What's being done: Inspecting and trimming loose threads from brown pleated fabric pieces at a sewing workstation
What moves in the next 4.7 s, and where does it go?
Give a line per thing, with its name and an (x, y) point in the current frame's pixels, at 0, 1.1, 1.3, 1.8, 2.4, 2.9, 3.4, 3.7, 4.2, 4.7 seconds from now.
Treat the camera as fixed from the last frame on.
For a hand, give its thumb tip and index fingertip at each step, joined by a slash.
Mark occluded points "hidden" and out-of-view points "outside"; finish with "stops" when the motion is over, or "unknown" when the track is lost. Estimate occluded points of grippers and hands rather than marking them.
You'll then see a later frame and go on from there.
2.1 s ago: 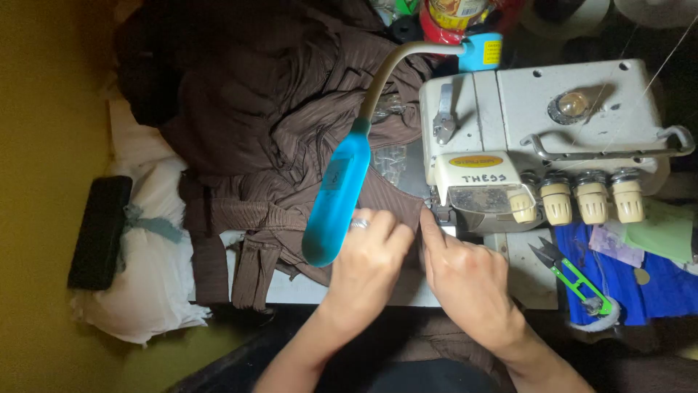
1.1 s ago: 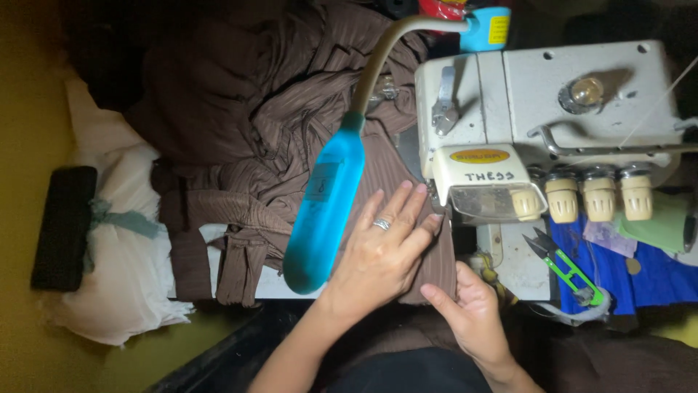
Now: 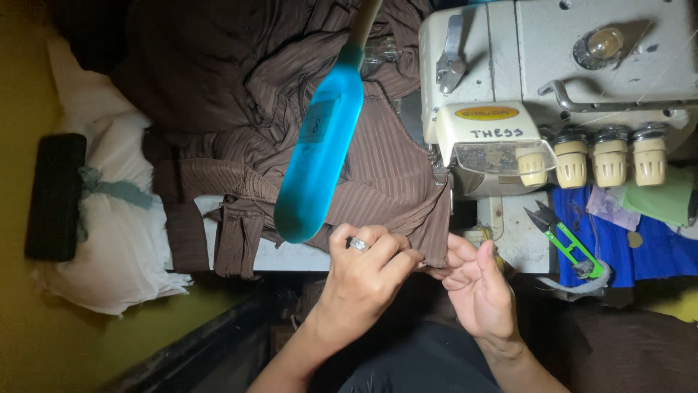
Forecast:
brown pleated garment piece with straps: (390, 180) (390, 177) (391, 176) (390, 173) (390, 178) (391, 181) (391, 181) (390, 181) (395, 173) (391, 135)
left hand: (411, 256)/(414, 260) (428, 259)/(418, 259) (425, 256)/(408, 263) (424, 255)/(410, 264) (393, 227)/(381, 230) (428, 265)/(443, 258) (431, 282)/(441, 267) (434, 299)/(421, 286) (426, 233)/(427, 221) (415, 181)/(418, 176)
right hand: (489, 241)/(426, 232) (432, 268)/(432, 239) (430, 269)/(429, 241) (437, 266)/(428, 246) (441, 259)/(433, 262) (440, 270)/(436, 246) (452, 258)/(436, 249) (440, 263)/(430, 256) (437, 263)/(447, 277) (440, 218)/(434, 243)

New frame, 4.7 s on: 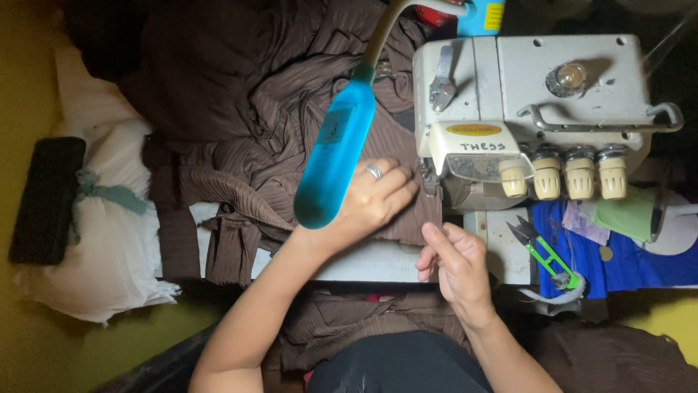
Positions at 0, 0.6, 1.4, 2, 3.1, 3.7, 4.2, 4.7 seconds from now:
brown pleated garment piece with straps: (387, 147) (389, 162) (308, 207) (362, 228) (384, 220) (387, 224) (383, 248) (384, 251)
left hand: (409, 188)/(412, 185) (396, 242)/(418, 217) (412, 197)/(416, 158) (432, 253)/(428, 205) (248, 318)/(266, 298) (361, 371)/(345, 341) outside/(371, 390) (187, 366)/(220, 337)
right hand: (430, 226)/(425, 250) (431, 206)/(433, 245) (375, 262)/(377, 253) (415, 306)/(411, 298) (395, 326)/(389, 307) (386, 351)/(395, 350) outside/(332, 360) (448, 314)/(454, 323)

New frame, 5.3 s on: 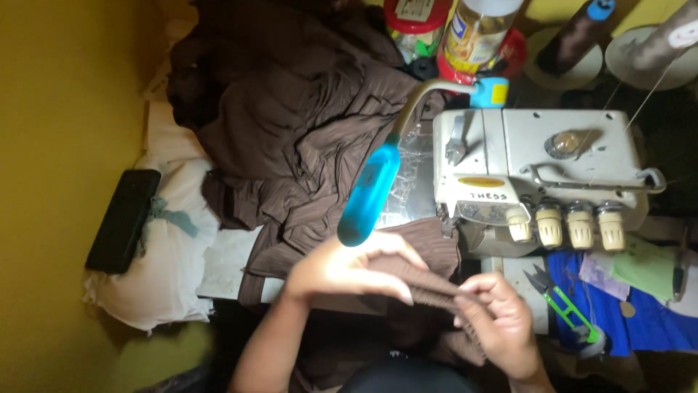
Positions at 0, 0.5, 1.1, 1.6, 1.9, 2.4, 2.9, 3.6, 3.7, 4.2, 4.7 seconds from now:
brown pleated garment piece with straps: (425, 262) (422, 275) (418, 239) (425, 249) (410, 242) (413, 253) (428, 274) (418, 270) (426, 273) (429, 274) (448, 280)
left hand: (407, 302)/(419, 268) (392, 259)/(396, 245) (443, 311)/(458, 283) (425, 266)/(432, 261) (425, 277)/(440, 250) (436, 310)/(448, 286) (418, 302)/(414, 301) (465, 379)/(456, 326) (428, 303)/(393, 251) (402, 245)/(379, 220) (412, 273)/(394, 233)
right hand: (459, 300)/(463, 294) (485, 297)/(482, 290) (455, 304)/(463, 292) (467, 327)/(465, 300) (450, 292)/(451, 293) (452, 348)/(464, 292) (651, 359)/(635, 323) (333, 350)/(341, 316) (330, 358)/(338, 327) (386, 327)/(389, 309) (418, 330)/(420, 315)

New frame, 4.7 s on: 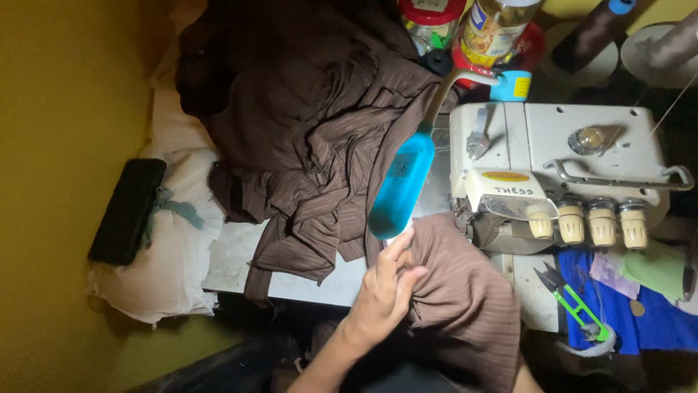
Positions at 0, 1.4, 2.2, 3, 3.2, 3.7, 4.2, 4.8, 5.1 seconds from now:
brown pleated garment piece with straps: (453, 278) (432, 272) (437, 271) (410, 256) (410, 245) (411, 261) (411, 262) (412, 254) (413, 256)
left hand: (422, 272)/(405, 232) (418, 300)/(417, 306) (425, 266)/(411, 241) (357, 141)/(365, 150) (213, 67)/(172, 27) (395, 176)/(431, 157) (413, 208)/(405, 204) (386, 147)/(382, 149) (168, 31)/(160, 38)
right hand: (419, 328)/(421, 313) (435, 243)/(415, 240) (450, 250)/(432, 245) (413, 286)/(427, 249) (415, 299)/(421, 265) (419, 319)/(409, 289) (416, 317)/(412, 295) (442, 307)/(435, 289) (426, 309)/(430, 299)

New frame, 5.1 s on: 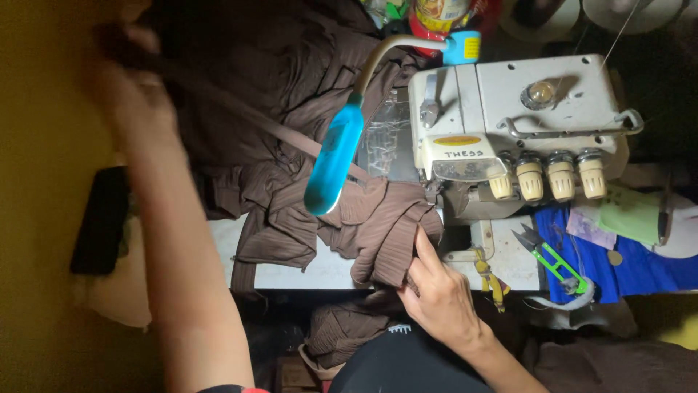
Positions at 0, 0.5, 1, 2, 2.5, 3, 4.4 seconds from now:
brown pleated garment piece with straps: (387, 227) (395, 242) (392, 247) (393, 240) (390, 234) (386, 236) (395, 243)
left hand: (110, 26)/(103, 35) (406, 324)/(387, 304) (337, 280)/(349, 277) (342, 266)/(345, 256) (369, 283)/(372, 270) (379, 295)/(381, 278) (437, 310)/(437, 296)
right hand: (405, 277)/(408, 267) (383, 331)/(401, 343) (419, 296)/(452, 260) (442, 305)/(459, 257) (398, 280)/(431, 252) (426, 278)/(435, 288) (421, 317)/(419, 279)

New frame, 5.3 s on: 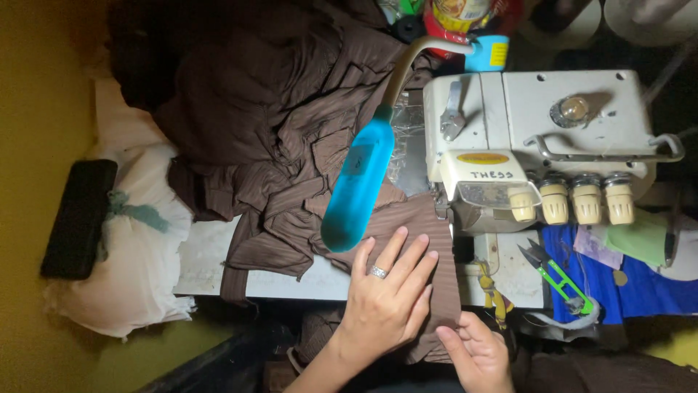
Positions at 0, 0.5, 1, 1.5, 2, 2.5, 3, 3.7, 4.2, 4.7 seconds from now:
brown pleated garment piece with straps: (406, 235) (420, 224) (400, 230) (396, 236) (395, 253) (402, 264) (406, 267) (404, 261) (398, 260) (401, 229)
left hand: (429, 286)/(436, 256) (432, 221)/(421, 186) (389, 323)/(389, 304) (366, 315)/(371, 309) (383, 391)/(405, 381) (403, 389)/(420, 388) outside outside (367, 299)/(369, 278) (369, 244)/(352, 254)
right hand: (442, 331)/(437, 319) (436, 265)/(429, 260) (414, 316)/(406, 301) (415, 340)/(409, 331) (423, 366)/(423, 337) (439, 388)/(427, 352) outside/(430, 368) outside/(426, 368) outside (431, 345)/(420, 331)

